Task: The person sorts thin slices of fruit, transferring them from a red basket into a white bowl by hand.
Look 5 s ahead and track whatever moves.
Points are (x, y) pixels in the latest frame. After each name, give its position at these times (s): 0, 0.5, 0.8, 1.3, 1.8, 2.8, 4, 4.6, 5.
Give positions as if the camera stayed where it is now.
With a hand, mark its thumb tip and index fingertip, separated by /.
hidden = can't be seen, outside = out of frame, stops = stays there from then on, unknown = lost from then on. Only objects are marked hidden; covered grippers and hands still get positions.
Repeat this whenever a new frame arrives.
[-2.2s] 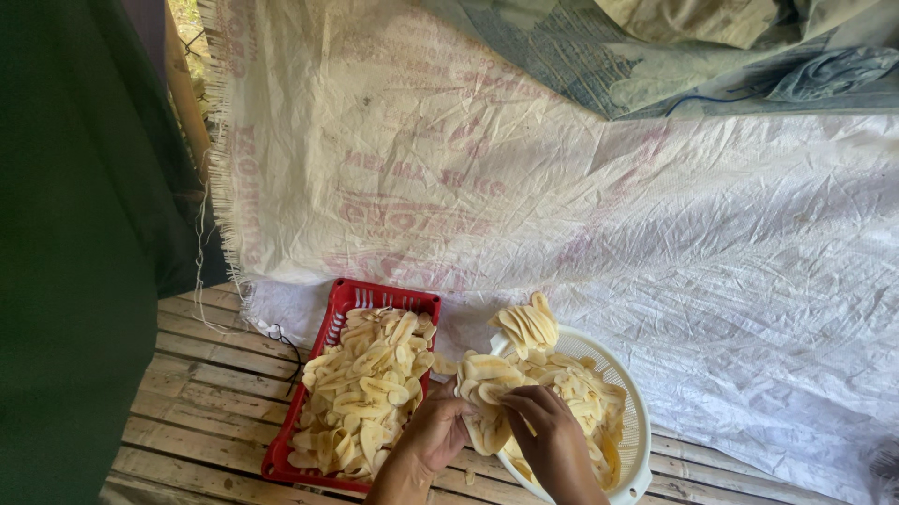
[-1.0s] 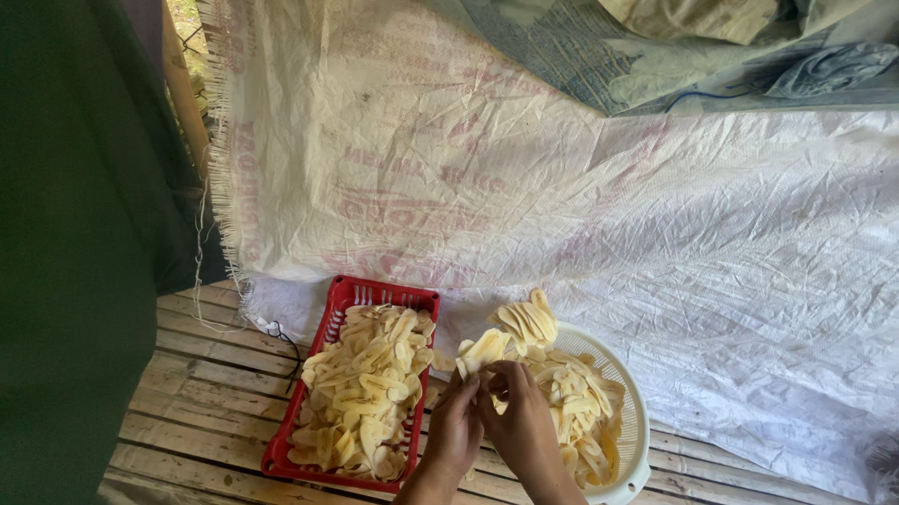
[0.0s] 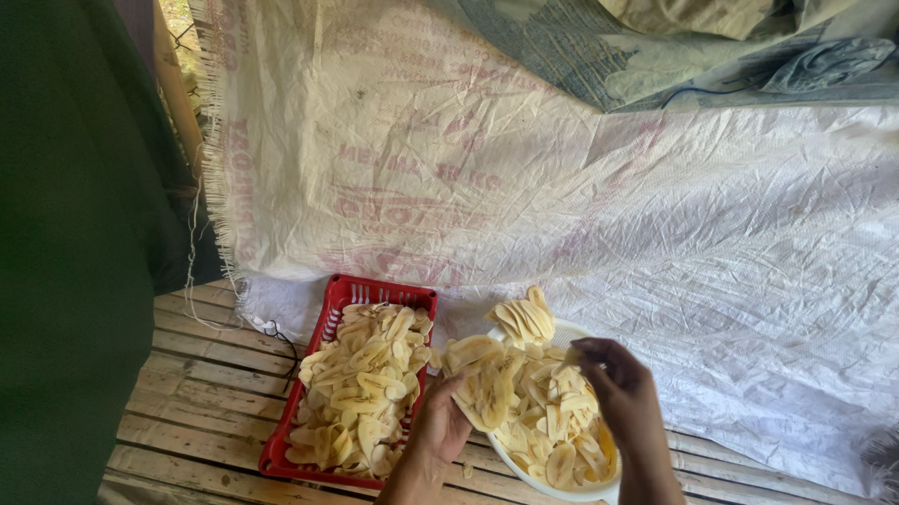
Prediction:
bunch of banana slices: (479, 379) (488, 412) (488, 413) (489, 419) (492, 439) (482, 382) (485, 392) (488, 384) (477, 395)
left hand: (460, 374)/(474, 355) (496, 399)/(495, 382) (492, 405)/(494, 387) (482, 414)/(495, 381) (495, 429)/(508, 412) (464, 387)/(475, 366) (474, 406)/(484, 363) (489, 408)/(487, 363) (465, 410)/(477, 366)
right hand: (582, 361)/(577, 348) (513, 406)/(502, 379) (518, 400)/(508, 379) (563, 361)/(562, 348) (505, 418)/(497, 394) (549, 391)/(546, 378) (560, 388)/(564, 369) (517, 396)/(515, 378) (611, 352)/(608, 337)

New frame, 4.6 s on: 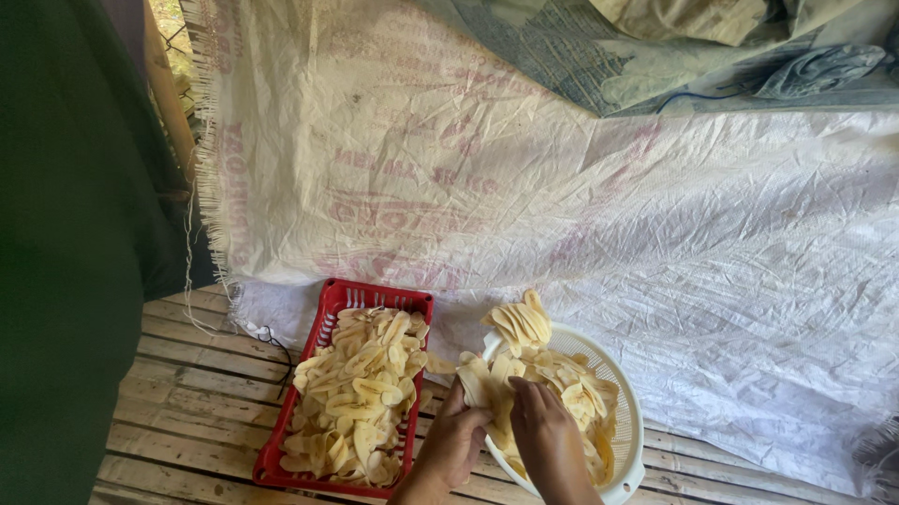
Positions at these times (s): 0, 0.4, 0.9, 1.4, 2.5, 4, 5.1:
bunch of banana slices: (487, 387) (476, 399) (487, 402) (484, 415) (502, 413) (489, 399) (484, 382)
left hand: (488, 412)/(486, 366) (464, 414)/(476, 370) (473, 407)/(492, 384) (474, 382)/(497, 392) (497, 418)/(512, 388) (491, 405)/(500, 369) (474, 379)/(484, 365)
right hand: (516, 400)/(514, 381) (611, 355)/(607, 341) (503, 432)/(493, 409) (501, 430)/(490, 391) (516, 370)/(514, 368) (503, 410)/(500, 386) (504, 412)/(502, 388)

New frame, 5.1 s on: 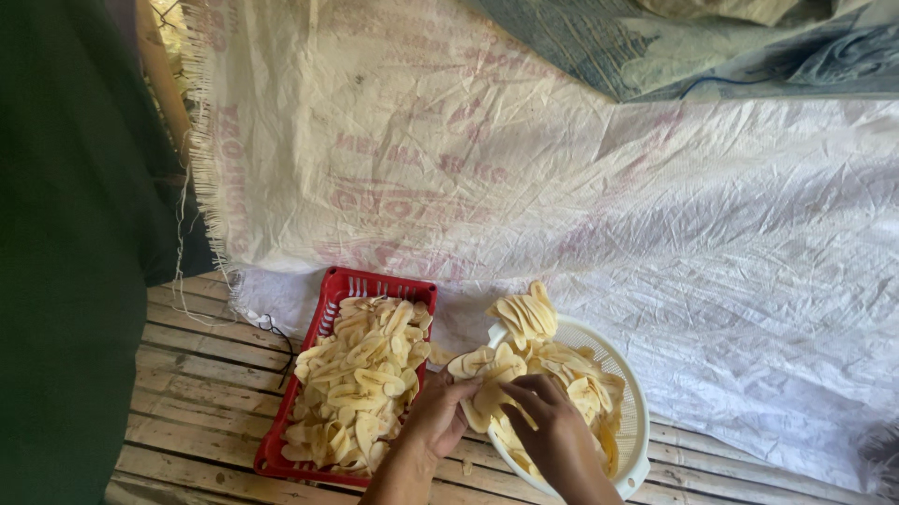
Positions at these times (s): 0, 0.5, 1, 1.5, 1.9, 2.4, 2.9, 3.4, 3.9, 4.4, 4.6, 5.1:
bunch of banana slices: (487, 382) (489, 382) (476, 373) (485, 382) (487, 389) (485, 394) (500, 388) (498, 387) (498, 398) (489, 383) (488, 382) (501, 396)
left hand: (477, 378)/(488, 364) (492, 394)/(495, 364) (459, 378)/(466, 369) (485, 400)/(475, 352) (491, 414)/(494, 366) (482, 409)/(488, 374) (503, 404)/(508, 357) (495, 409)/(502, 363) (487, 408)/(491, 363) (478, 398)/(469, 348) (484, 403)/(471, 348) (516, 412)/(496, 364)
right hand: (507, 413)/(506, 388) (500, 392)/(512, 368) (525, 398)/(529, 372) (572, 401)/(573, 387) (514, 420)/(508, 387) (596, 377)/(596, 362) (500, 391)/(509, 365) (507, 392)/(511, 367) (588, 365)/(584, 349) (513, 418)/(511, 397) (504, 421)/(502, 405) (545, 382)/(539, 378)

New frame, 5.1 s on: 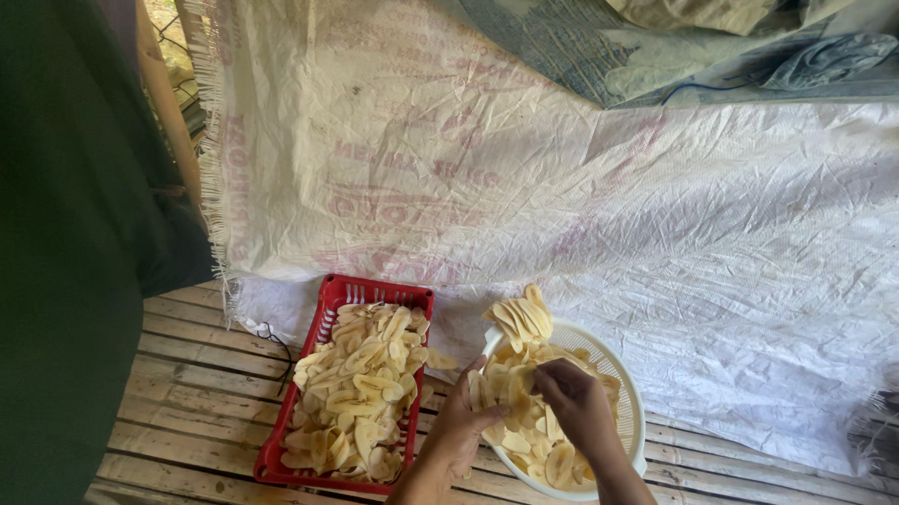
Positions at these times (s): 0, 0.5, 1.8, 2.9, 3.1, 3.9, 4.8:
bunch of banana slices: (496, 393) (492, 388) (476, 383) (508, 406) (512, 409) (493, 397) (505, 405)
left hand: (510, 407)/(490, 361) (496, 401)/(484, 359) (467, 375)/(474, 368) (511, 427)/(506, 370) (518, 432)/(516, 375) (495, 410)/(491, 362) (498, 389)/(509, 373)
right hand: (538, 378)/(532, 374) (592, 348)/(592, 344) (578, 401)/(571, 390) (582, 367)/(575, 363) (538, 383)/(535, 369) (589, 351)/(595, 339) (548, 405)/(549, 386)

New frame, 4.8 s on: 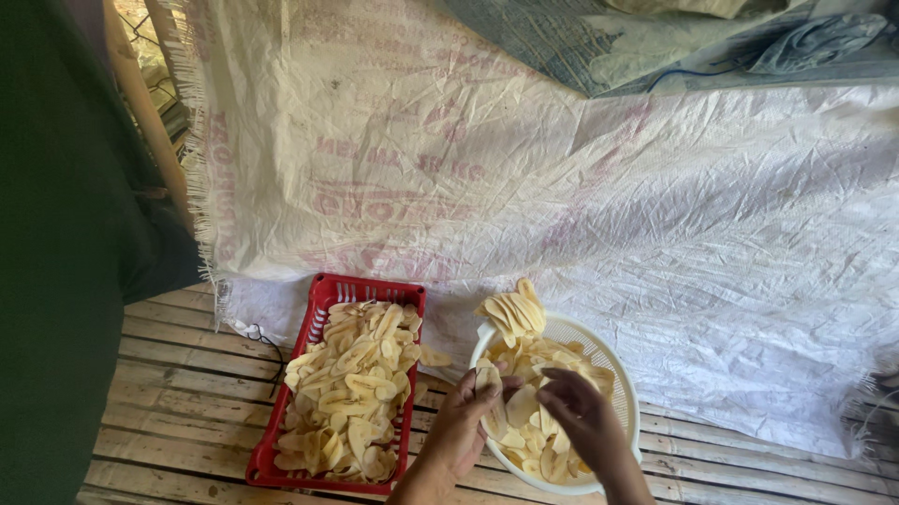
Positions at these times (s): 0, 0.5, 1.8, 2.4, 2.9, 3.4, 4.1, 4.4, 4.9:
bunch of banana slices: (499, 400) (485, 397) (477, 375) (488, 403) (482, 398) (475, 392) hidden hidden hidden
small clump of banana slices: (434, 358) (434, 358) (434, 358) (434, 358) (434, 358) (434, 358) (459, 355) (469, 354) (485, 353)
left hand: (492, 383)/(503, 367) (470, 371)/(494, 361) (459, 363)/(478, 354) (486, 379)/(509, 383) (502, 405)/(520, 398) (462, 380)/(463, 337) (443, 369)/(450, 360) (444, 354)/(443, 360) (483, 364)/(486, 359)
right hand: (543, 398)/(543, 379) (563, 411)/(555, 388) (506, 381)/(499, 365) (531, 367)/(527, 347) (507, 408)/(497, 387) (550, 358)/(553, 344) (569, 343)/(567, 338) (571, 355)/(569, 349) (499, 361)/(504, 336)

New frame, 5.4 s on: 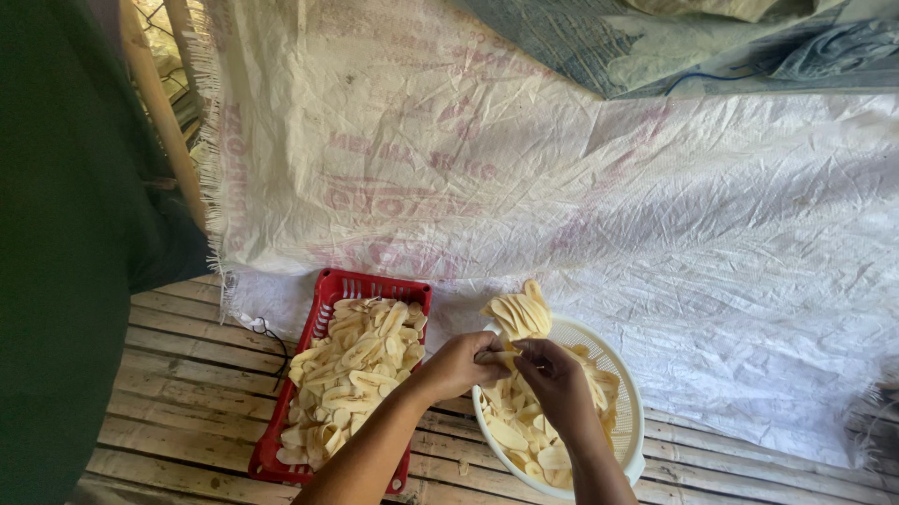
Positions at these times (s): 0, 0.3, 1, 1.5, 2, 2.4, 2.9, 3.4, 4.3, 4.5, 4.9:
small clump of banana slices: (507, 355) (506, 365) (491, 354) (527, 366) hidden hidden hidden hidden hidden hidden hidden
handful of banana slices: hidden hidden hidden (348, 330) (348, 330) (353, 332) (356, 339) (344, 313) (445, 347) (446, 347) (458, 360)
left hand: (506, 373)/(507, 359) (498, 368)/(502, 364) (483, 345)/(487, 345) (522, 381)/(522, 368) (356, 334)/(347, 324) (368, 354)/(347, 328) (360, 350)/(356, 335) (348, 312)/(357, 308) (431, 345)/(439, 330) (432, 347)/(437, 329) (443, 359)/(453, 340)
right hand: (517, 362)/(517, 345) (528, 361)/(525, 352) (609, 339)/(608, 332) (540, 375)/(536, 355) (593, 362)/(587, 352) (574, 365)/(570, 355) (553, 371)/(548, 361) (474, 375)/(467, 366) (487, 388)/(484, 382) (502, 385)/(499, 374) (576, 361)/(576, 347)

